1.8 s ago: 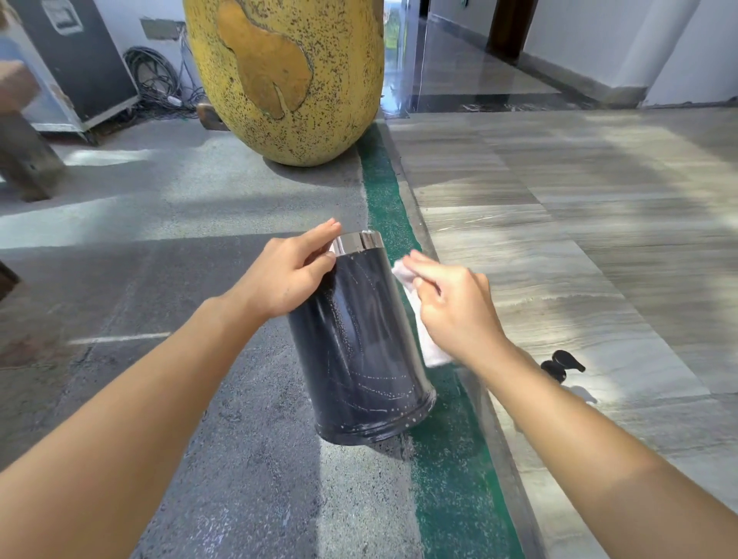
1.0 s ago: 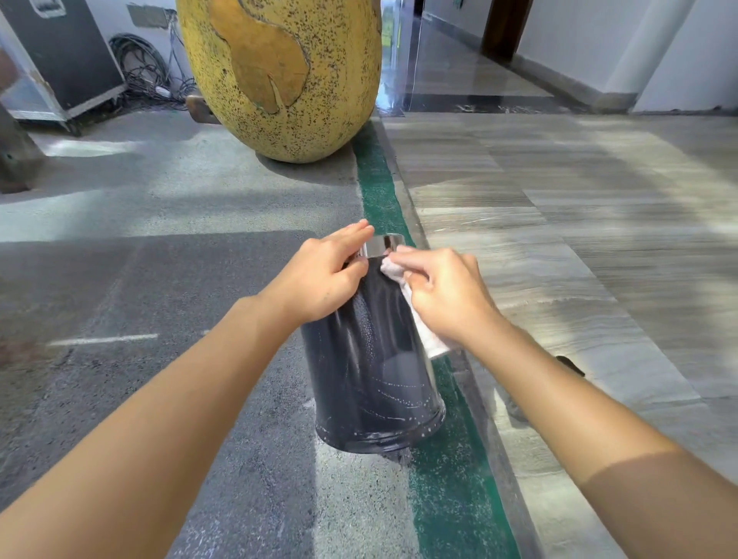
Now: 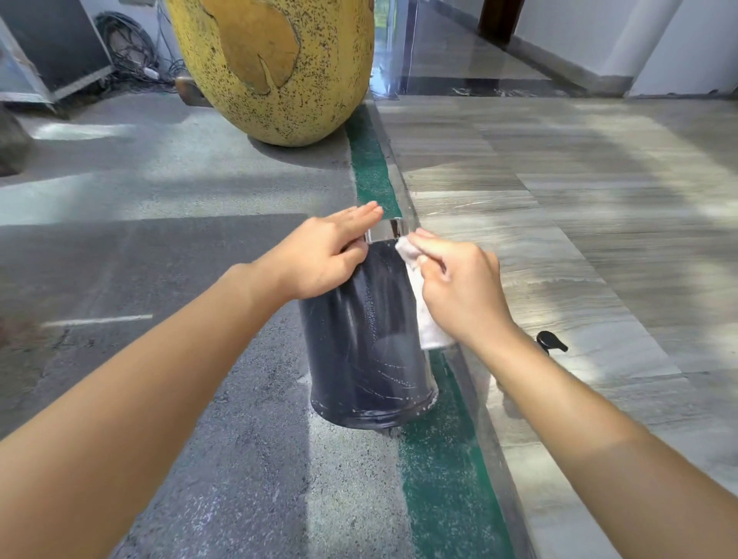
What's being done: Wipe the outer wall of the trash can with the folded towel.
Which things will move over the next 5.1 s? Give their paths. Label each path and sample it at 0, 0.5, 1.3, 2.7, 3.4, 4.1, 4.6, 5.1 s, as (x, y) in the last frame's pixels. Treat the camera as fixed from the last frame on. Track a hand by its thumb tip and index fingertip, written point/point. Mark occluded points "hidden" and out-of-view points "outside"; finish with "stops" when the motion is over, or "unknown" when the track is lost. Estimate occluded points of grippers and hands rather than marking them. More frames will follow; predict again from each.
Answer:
black trash can with silver rim: (364, 328) (378, 329) (418, 335) (431, 329) (432, 337) (440, 335) stops
folded white towel: (422, 302) (443, 323) (498, 403) (513, 435) (520, 332) (494, 444) (510, 310) (492, 321)
left hand: (358, 244)/(379, 208) (398, 241)/(410, 214) (438, 252)/(443, 229) (471, 247)/(478, 243) (472, 263)/(491, 247) (474, 271)/(497, 243) (467, 289)/(496, 243) (465, 281)/(493, 242)
right hand: (431, 263)/(409, 241) (452, 294)/(428, 271) (507, 373)/(491, 347) (521, 400)/(502, 375) (539, 313)/(521, 297) (508, 443)/(486, 405) (536, 282)/(516, 282) (512, 342)/(488, 318)

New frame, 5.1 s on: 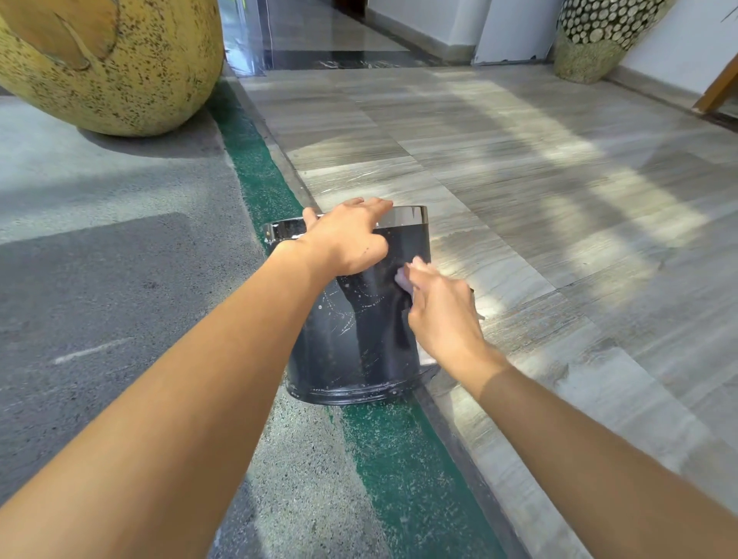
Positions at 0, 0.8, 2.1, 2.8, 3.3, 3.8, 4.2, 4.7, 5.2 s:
black trash can with silver rim: (357, 309) (355, 312) (353, 314) (397, 356) (387, 351) (162, 378) (96, 382) (73, 352) (58, 338)
folded white towel: (405, 280) (432, 316) (435, 404) (465, 410) (467, 389) (287, 383) (236, 403) (177, 312) (106, 260)
left hand: (370, 245)/(389, 200) (339, 245)/(359, 201) (323, 251)/(338, 206) (350, 382)/(365, 337) (336, 384)/(329, 382) (47, 450)/(71, 428) (118, 478)/(46, 412) (40, 349)/(5, 281) outside/(12, 211)
right hand: (426, 295)/(400, 278) (450, 297)/(420, 279) (450, 384)/(419, 362) (482, 378)/(485, 347) (469, 359)/(467, 340) (279, 352)/(276, 332) (234, 370)/(225, 342) (183, 282)/(160, 254) (116, 236)/(79, 229)

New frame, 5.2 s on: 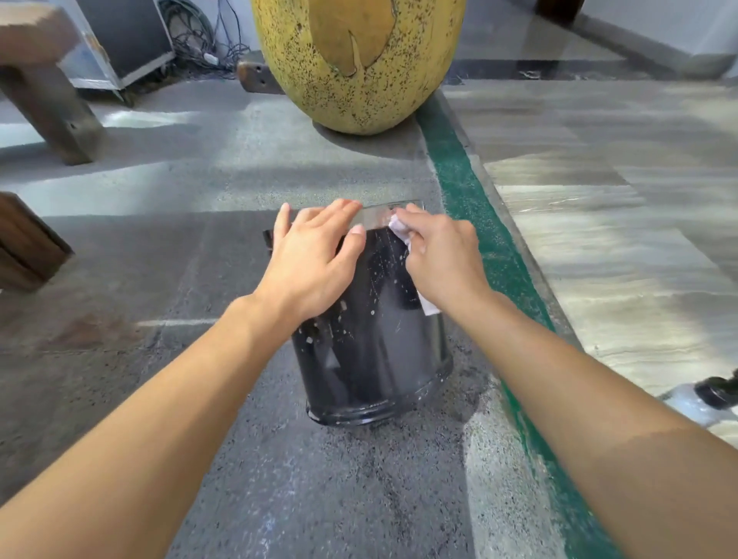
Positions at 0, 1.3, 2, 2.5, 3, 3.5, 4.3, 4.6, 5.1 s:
black trash can with silver rim: (369, 323) (376, 331) (389, 320) (409, 339) (406, 322) (428, 327) (407, 309) (435, 292) (464, 292)
folded white towel: (411, 259) (413, 273) (454, 391) (473, 286) (485, 413) (499, 291) (486, 396) (519, 297) (507, 249)
left hand: (357, 227)/(359, 203) (342, 242)/(340, 207) (356, 232)/(350, 196) (394, 256)/(389, 210) (381, 234)/(370, 192) (426, 231)/(415, 192) (394, 208)/(386, 177) (414, 190)/(414, 162) (478, 186)/(474, 156)
right hand: (427, 240)/(397, 227) (428, 237)/(396, 219) (475, 393)/(442, 381) (486, 251)/(464, 226) (490, 398)/(461, 384) (511, 258)/(496, 233) (481, 376)/(463, 357) (528, 265)/(513, 237) (518, 221)/(497, 195)

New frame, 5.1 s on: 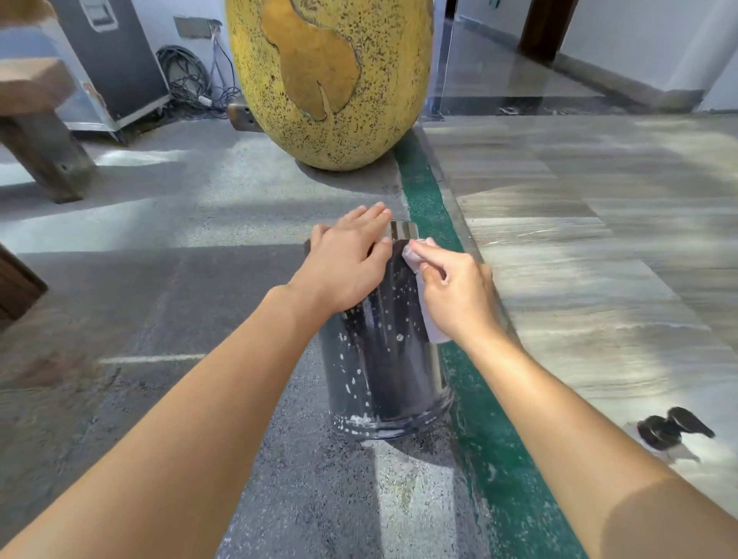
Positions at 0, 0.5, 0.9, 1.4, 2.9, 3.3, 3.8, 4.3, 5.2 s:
black trash can with silver rim: (381, 337) (378, 331) (414, 355) (421, 357) (445, 375) (438, 357) (428, 337) (441, 346) (461, 350)
folded white towel: (424, 294) (461, 443) (495, 387) (478, 326) (540, 384) (533, 347) (481, 350) (541, 412) (511, 445)
left hand: (386, 238)/(390, 208) (393, 230)/(388, 205) (434, 261)/(441, 229) (447, 256)/(451, 225) (472, 290)/(476, 244) (445, 268)/(445, 234) (442, 248)/(437, 214) (454, 266)/(464, 222) (504, 273)/(499, 229)
right hand: (433, 268)/(413, 243) (465, 410)/(430, 395) (494, 341)/(479, 314) (494, 296)/(468, 265) (517, 334)/(493, 334) (546, 305)/(516, 279) (510, 369)/(471, 343) (553, 375)/(517, 365) (533, 484)/(506, 445)

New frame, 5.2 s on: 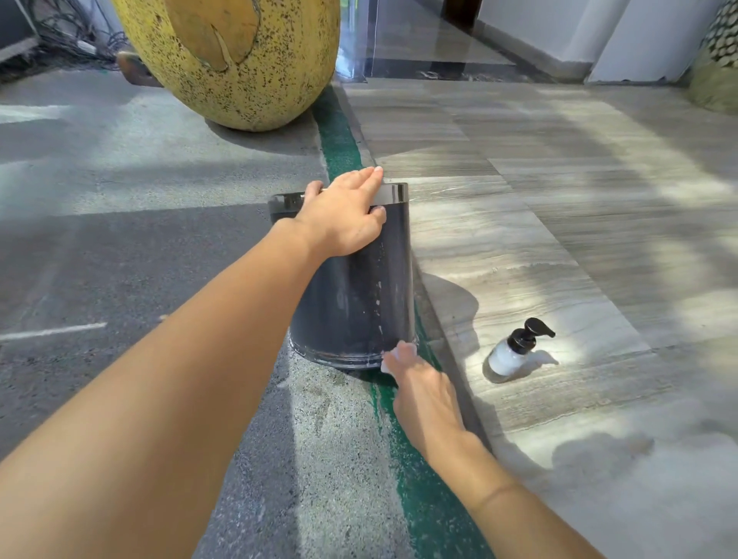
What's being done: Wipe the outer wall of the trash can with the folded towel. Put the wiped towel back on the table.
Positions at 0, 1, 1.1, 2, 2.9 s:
black trash can with silver rim: (352, 282) (371, 282) (379, 285) (375, 292) (375, 292)
folded white towel: (394, 357) (407, 363) (417, 380) (507, 357) hidden
left hand: (378, 206)/(376, 168) (417, 188)/(396, 170) (428, 196)/(406, 174) (478, 315)/(469, 276) unknown
right hand: (411, 385)/(391, 358) (429, 395)/(399, 377) (440, 406)/(410, 388) (524, 326)/(518, 282) unknown

